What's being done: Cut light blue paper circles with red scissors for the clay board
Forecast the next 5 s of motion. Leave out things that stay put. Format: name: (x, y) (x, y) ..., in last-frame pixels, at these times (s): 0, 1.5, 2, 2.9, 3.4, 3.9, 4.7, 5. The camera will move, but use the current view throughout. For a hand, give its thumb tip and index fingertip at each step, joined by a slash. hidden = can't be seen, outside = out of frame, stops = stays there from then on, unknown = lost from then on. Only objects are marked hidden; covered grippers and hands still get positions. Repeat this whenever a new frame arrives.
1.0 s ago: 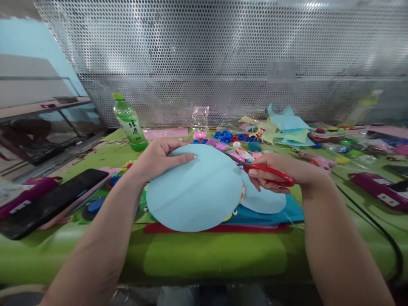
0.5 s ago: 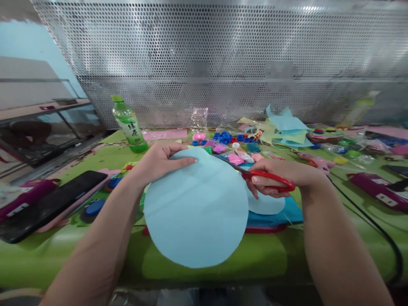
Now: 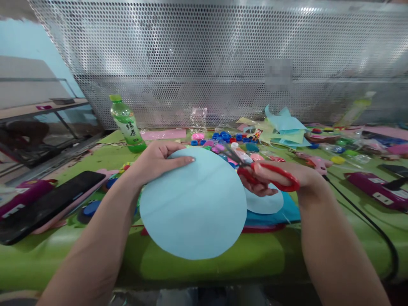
light blue paper circle: (193, 204) (200, 205) (200, 208) (203, 216) (202, 215) (199, 181) (199, 187) (199, 191)
red scissors: (255, 171) (255, 176) (251, 178) (249, 175) (251, 176) (259, 168) stops
left hand: (194, 158)/(192, 158) (199, 165)/(197, 168) (202, 168)/(194, 173) (200, 170)/(193, 172) (199, 172)/(192, 174) (189, 148)/(185, 151) (190, 146)/(184, 151) (193, 150)/(187, 155)
right hand: (249, 174)/(255, 190) (248, 184)/(260, 192) (240, 184)/(253, 192) (238, 183)/(251, 190) (239, 182)/(252, 193) (246, 174)/(260, 188) (251, 165)/(255, 188) (247, 168)/(259, 185)

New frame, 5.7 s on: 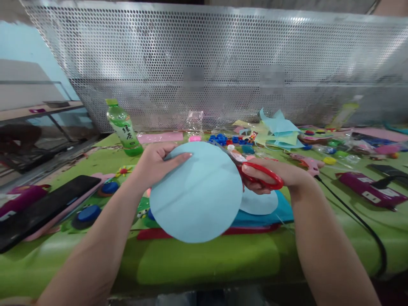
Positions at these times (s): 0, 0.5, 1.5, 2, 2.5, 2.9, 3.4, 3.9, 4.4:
light blue paper circle: (196, 192) (193, 188) (197, 177) (196, 176) (196, 177) (194, 176) (193, 169) (196, 187) (193, 204)
red scissors: (249, 169) (272, 139) (246, 162) (246, 163) (246, 164) (255, 152) (249, 162) (248, 164) (248, 167)
left hand: (191, 155)/(182, 162) (187, 152)/(183, 155) (185, 148)/(182, 154) (186, 148)/(184, 153) (186, 148)/(184, 154) (183, 146)/(181, 148) (176, 140)/(174, 144) (189, 152)/(186, 159) (191, 157)/(189, 164)
right hand: (239, 172)/(252, 188) (260, 130)/(260, 152) (233, 165)/(242, 176) (232, 167)/(244, 178) (232, 169)/(246, 180) (240, 147)/(243, 165) (234, 161)/(240, 174) (233, 166)/(245, 175) (239, 170)/(251, 189)

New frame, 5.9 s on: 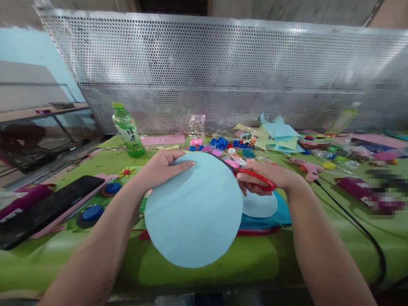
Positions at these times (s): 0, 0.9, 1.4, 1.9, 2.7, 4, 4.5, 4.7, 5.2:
light blue paper circle: (194, 210) (199, 158) (209, 151) (209, 147) (207, 147) (161, 134) (161, 149) (159, 146) (149, 138)
red scissors: (244, 173) (239, 160) (249, 149) (249, 148) (246, 152) (240, 152) (234, 154) (234, 154) (231, 156)
left hand: (196, 163)/(189, 171) (175, 138)/(177, 142) (175, 143)/(181, 148) (194, 161)/(190, 156) (189, 160)/(190, 162) (137, 141)/(135, 144) (141, 153)/(136, 156) (138, 153)/(136, 156) (130, 149)/(131, 150)
right hand: (235, 183)/(248, 194) (224, 164)/(233, 164) (234, 148)/(240, 148) (233, 147)/(238, 148) (235, 145)/(232, 142) (231, 153)/(233, 153) (231, 158)/(229, 154) (230, 159)/(229, 156) (230, 160)/(228, 159)

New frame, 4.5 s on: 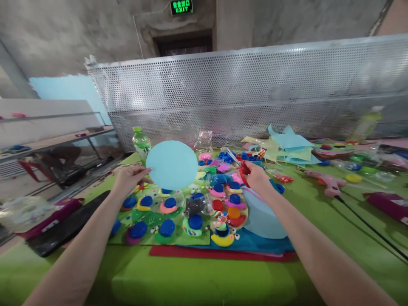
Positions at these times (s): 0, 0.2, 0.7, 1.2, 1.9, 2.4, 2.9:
light blue paper circle: (172, 165) (171, 163) (162, 155) (164, 160) (167, 161) (172, 166) (165, 169)
left hand: (155, 170)/(151, 172) (152, 170)/(151, 173) (146, 166)/(146, 167) (147, 167)/(148, 168) (153, 166)/(152, 167) (160, 173)/(158, 168) (161, 175)/(154, 170)

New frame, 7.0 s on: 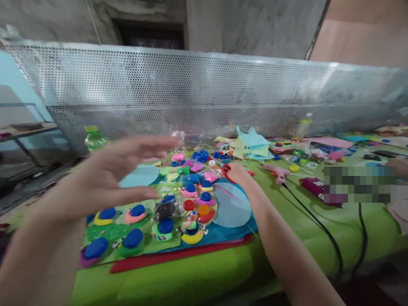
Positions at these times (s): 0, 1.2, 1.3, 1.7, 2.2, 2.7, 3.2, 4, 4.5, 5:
red scissors: (226, 169) (236, 168) (238, 171) (240, 171) (242, 167) (252, 169) (252, 164) (252, 166) (253, 167) (252, 164)
clear bag of dark clay: (167, 209) (159, 193) (152, 188) (157, 190) (159, 192) stops
teal paper sheet: (223, 231) (223, 231) (223, 231) (223, 231) (223, 231) (239, 186) (238, 182) (235, 182) (261, 203) (254, 204)
round board with clay figures and bottle caps: (197, 208) (197, 208) (197, 208) (197, 208) (197, 208) (197, 208) (200, 207) (205, 204) (216, 201) (206, 203)
left hand: (151, 187)/(159, 148) (164, 194)/(164, 186) (159, 187)/(159, 181) (161, 187)/(161, 179) (195, 221)/(208, 219) (254, 227)/(261, 221) (249, 176)/(246, 170) (252, 159)/(249, 148) (232, 224)/(229, 205) (225, 241)/(231, 237)
right hand: (222, 172)/(224, 169) (235, 172)/(238, 172) (236, 176)/(239, 176) (237, 176)/(240, 174) (242, 170)/(244, 168) (252, 170)/(255, 168) (252, 165)/(255, 164) unknown

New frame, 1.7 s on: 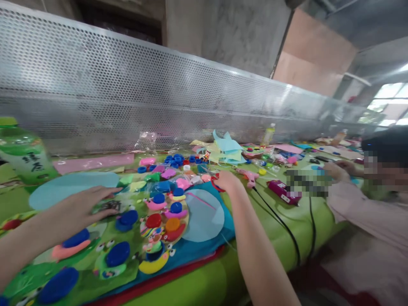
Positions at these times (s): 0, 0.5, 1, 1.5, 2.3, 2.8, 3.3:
red scissors: (215, 177) (217, 172) (226, 174) (226, 169) (227, 171) (227, 173) (226, 170)
teal paper sheet: (193, 248) (193, 248) (213, 194) (211, 191) (207, 192) (235, 210) (228, 212)
round board with clay figures and bottle caps: (164, 222) (164, 222) (164, 222) (167, 221) (173, 219) (187, 213) (176, 216)
left hand: (118, 202)/(120, 191) (158, 243)/(175, 238) (228, 238)/(234, 229) (222, 184)/(219, 177) (224, 167)/(221, 154) (202, 241)/(201, 218) (194, 262)/(202, 255)
right hand: (212, 182)/(215, 180) (217, 176)/(219, 174) (226, 175)/(229, 174) (226, 171)/(229, 169) unknown

